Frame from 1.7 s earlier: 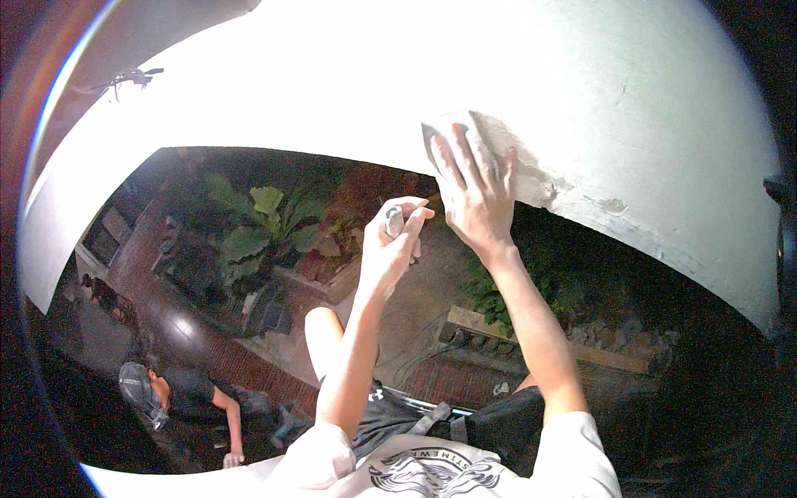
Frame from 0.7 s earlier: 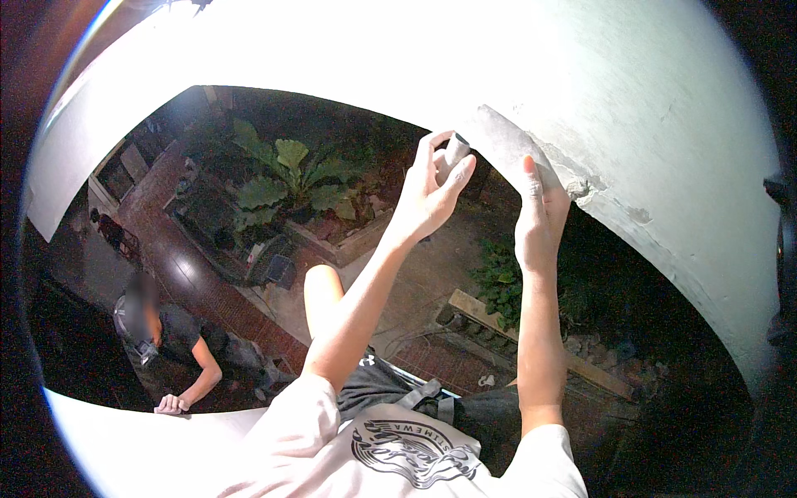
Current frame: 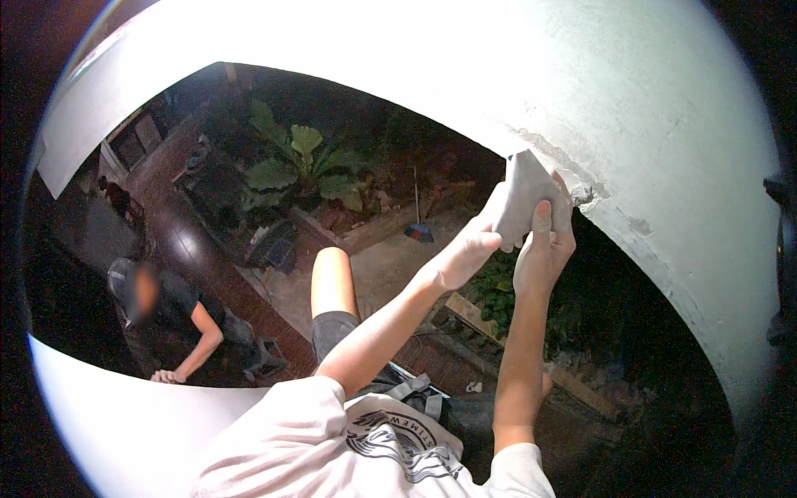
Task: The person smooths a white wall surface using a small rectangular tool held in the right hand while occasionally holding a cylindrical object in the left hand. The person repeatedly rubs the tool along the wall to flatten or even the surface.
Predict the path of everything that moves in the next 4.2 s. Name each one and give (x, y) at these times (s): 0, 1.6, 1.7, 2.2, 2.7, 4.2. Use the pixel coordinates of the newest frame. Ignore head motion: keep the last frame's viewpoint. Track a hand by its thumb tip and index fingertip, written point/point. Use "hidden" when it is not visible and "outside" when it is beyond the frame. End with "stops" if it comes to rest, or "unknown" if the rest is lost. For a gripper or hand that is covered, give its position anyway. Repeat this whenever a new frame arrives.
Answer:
folded gray sandpaper sheet: (528, 189) (466, 108) (472, 105) (526, 86) (428, 50) (457, 5)
rolled gray sandpaper tube: hidden (614, 63) (610, 50) (600, 39) (580, 42) (557, 68)
left hand: (502, 237)/(521, 194) (468, 129)/(458, 100) (471, 126)/(466, 99) (527, 128)/(568, 108) (454, 61)/(424, 32) (482, 32)/outside
right hand: (540, 197)/(543, 178) (610, 77)/(612, 33) (612, 54)/(608, 6) (609, 60)/(597, 20) (589, 72)/(558, 39) (569, 90)/(553, 77)

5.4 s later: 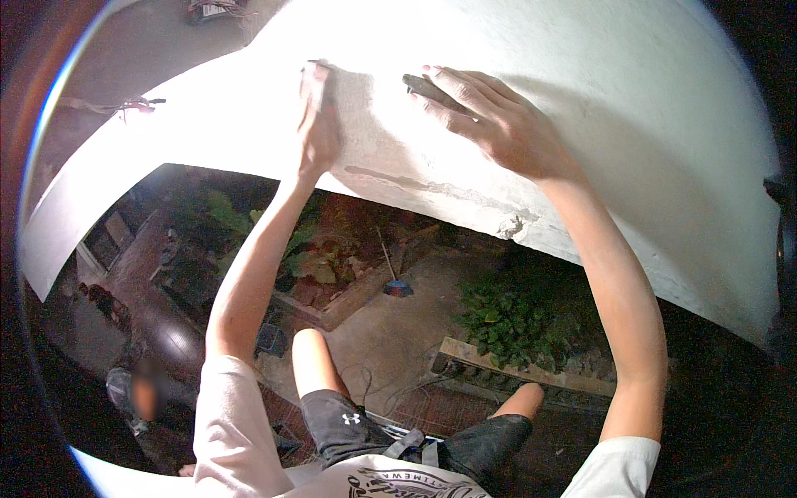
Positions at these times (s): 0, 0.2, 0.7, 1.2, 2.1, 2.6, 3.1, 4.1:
folded gray sandpaper sheet: (314, 80) (303, 78) (277, 74) (266, 60) outside outside (266, 77) (253, 156)
rolled gray sandpaper tube: (432, 93) (429, 91) (438, 91) (442, 96) (439, 103) (436, 103) (436, 108) (436, 120)
left hand: (330, 104)/(323, 76) (270, 110)/(251, 106) (298, 83)/(272, 63) (275, 65)/(254, 56) outside outside (282, 87)/(262, 68) (263, 152)/(247, 139)
right hand: (454, 116)/(425, 108) (451, 111)/(414, 104) (468, 108)/(419, 97) (473, 115)/(435, 105) (475, 129)/(434, 103) (469, 130)/(429, 105) (465, 125)/(429, 113) (464, 141)/(435, 131)

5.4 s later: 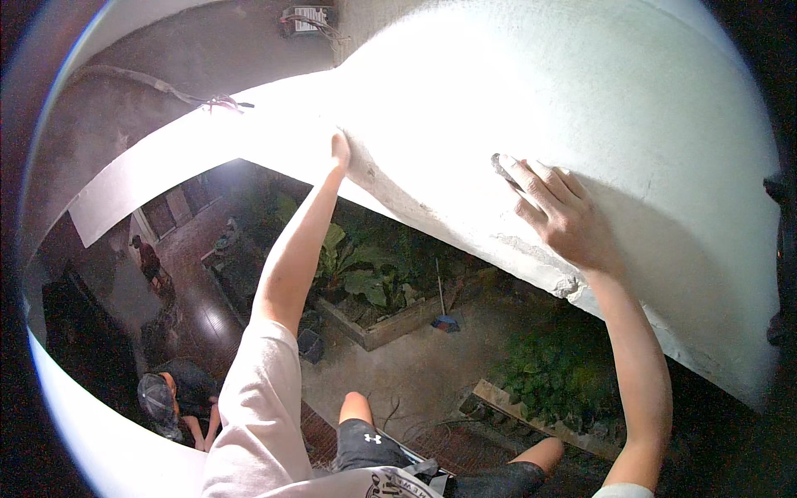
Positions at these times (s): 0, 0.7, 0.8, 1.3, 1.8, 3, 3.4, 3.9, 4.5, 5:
folded gray sandpaper sheet: hidden hidden (346, 173) (464, 234) (502, 245) (520, 34) (428, 152) (456, 93) (480, 127) (582, 75)
rolled gray sandpaper tube: (509, 174) (506, 182) (506, 185) (476, 276) (473, 295) (481, 286) (483, 288) (480, 290) (477, 290) (406, 245)
left hand: (328, 121)/(316, 121) (336, 157)/(328, 158) (354, 160)/(343, 157) (434, 257)/(455, 254) (462, 247)/(488, 247) (499, 282)/(494, 241) (500, 283)/(495, 243) (496, 286)/(495, 247) (491, 287)/(493, 250) (416, 237)/(397, 202)
right hand: (522, 207)/(517, 194) (521, 209)/(515, 200) (516, 215)/(516, 207) (473, 295)/(484, 269) (495, 303)/(517, 238) (479, 76)/(471, 33) (439, 166)/(406, 151) (463, 124)/(439, 96) (484, 165)/(455, 131) (569, 108)/(562, 62)

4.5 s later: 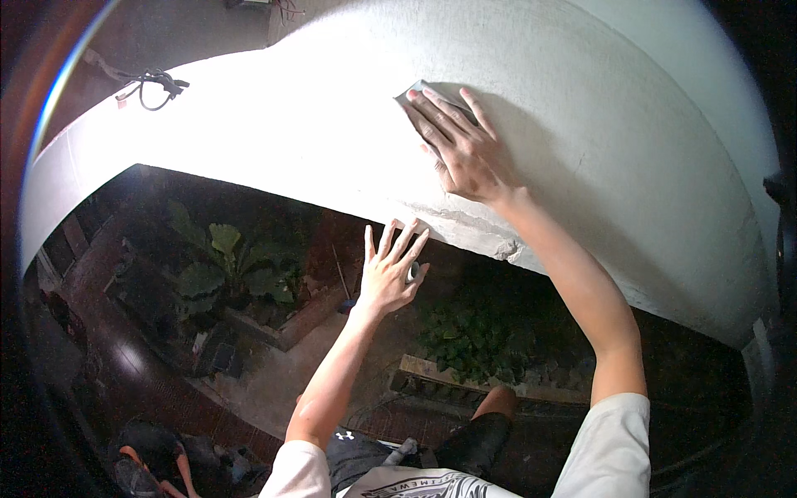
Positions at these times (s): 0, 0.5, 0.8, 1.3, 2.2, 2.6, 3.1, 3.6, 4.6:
folded gray sandpaper sheet: (426, 110) (534, 69) (402, 152) (362, 196) (328, 179) (464, 204) (408, 146) (299, 183) (393, 151)
rolled gray sandpaper tube: (412, 271) (336, 233) (364, 255) (351, 277) (353, 364) (354, 316) (443, 250) hidden hidden
left hand: (426, 267)/(426, 231) (345, 224)/(324, 189) (372, 247)/(359, 205) (363, 277)/(355, 261) (369, 356)/(370, 349) (364, 304)/(362, 281) (493, 270)/(514, 248) (514, 259)/(542, 231) (499, 262)/(527, 232)
right hand: (426, 147)/(400, 113) (516, 97)/(517, 56) (401, 169)/(377, 151) (373, 218)/(345, 203) (333, 200)/(309, 174) (462, 235)/(441, 203) (420, 177)/(390, 152) (310, 206)/(286, 186) (403, 178)/(375, 161)

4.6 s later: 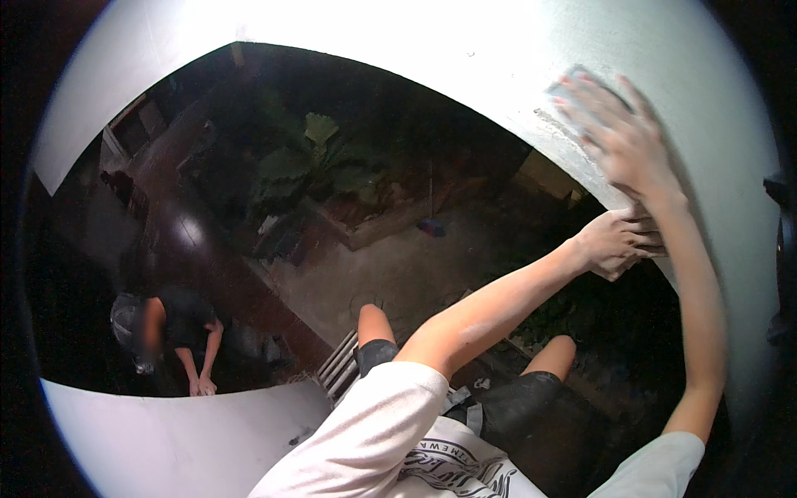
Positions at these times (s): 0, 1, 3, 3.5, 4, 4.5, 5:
folded gray sandpaper sheet: (580, 98) (663, 176) (681, 221) (668, 235) (696, 262) (689, 262) (659, 249)
rolled gray sandpaper tube: hidden (481, 133) (469, 164) (466, 150) (462, 134) (560, 202) (542, 221)
left hand: (629, 261)/(668, 246) (473, 129)/(522, 90) (461, 166)/(492, 133) (453, 152)/(476, 146) (450, 127)/(487, 104) (550, 199)/(597, 200) (523, 210)/(578, 214)
right hand: (580, 133)/(558, 101) (661, 207)/(649, 169) (667, 235)/(669, 206) (652, 242)/(656, 219) (671, 267)/(691, 244) (665, 267)/(691, 250) (631, 248)/(655, 235)

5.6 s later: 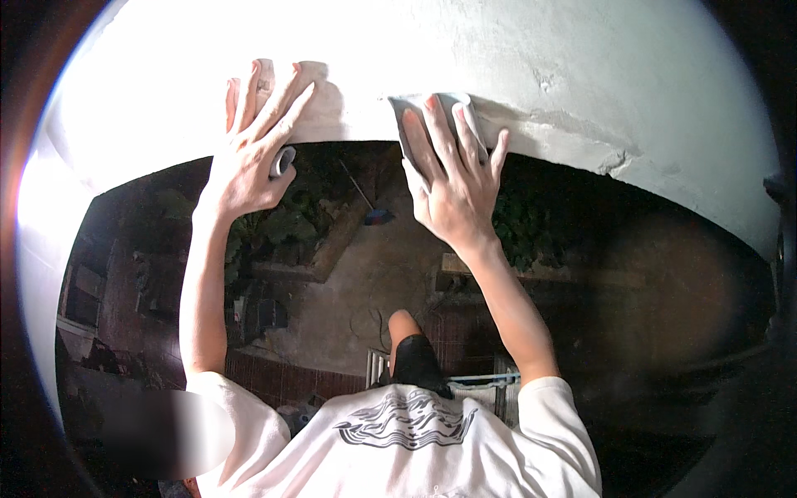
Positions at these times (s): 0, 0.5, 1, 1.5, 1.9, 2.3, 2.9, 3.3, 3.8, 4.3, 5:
folded gray sandpaper sheet: (436, 127) (486, 100) (491, 82) (349, 102) (308, 104) (233, 108) (179, 71) hidden (167, 147) (236, 110) (192, 117)
rolled gray sandpaper tube: (283, 161) (301, 146) (347, 154) (336, 199) (300, 198) hidden hidden hidden hidden hidden hidden
left hand: (279, 154)/(317, 86) (309, 141)/(333, 73) (351, 149)/(350, 85) (334, 177)/(330, 144) (301, 170)/(295, 146) (587, 19)/outside outside (589, 2)/outside outside (579, 4)/outside outside
right hand: (409, 167)/(412, 122) (433, 131)/(441, 81) (421, 118)/(420, 71) (354, 144)/(323, 103) (299, 166)/(274, 122) (242, 147)/(206, 115) (194, 119)/(149, 80) unknown

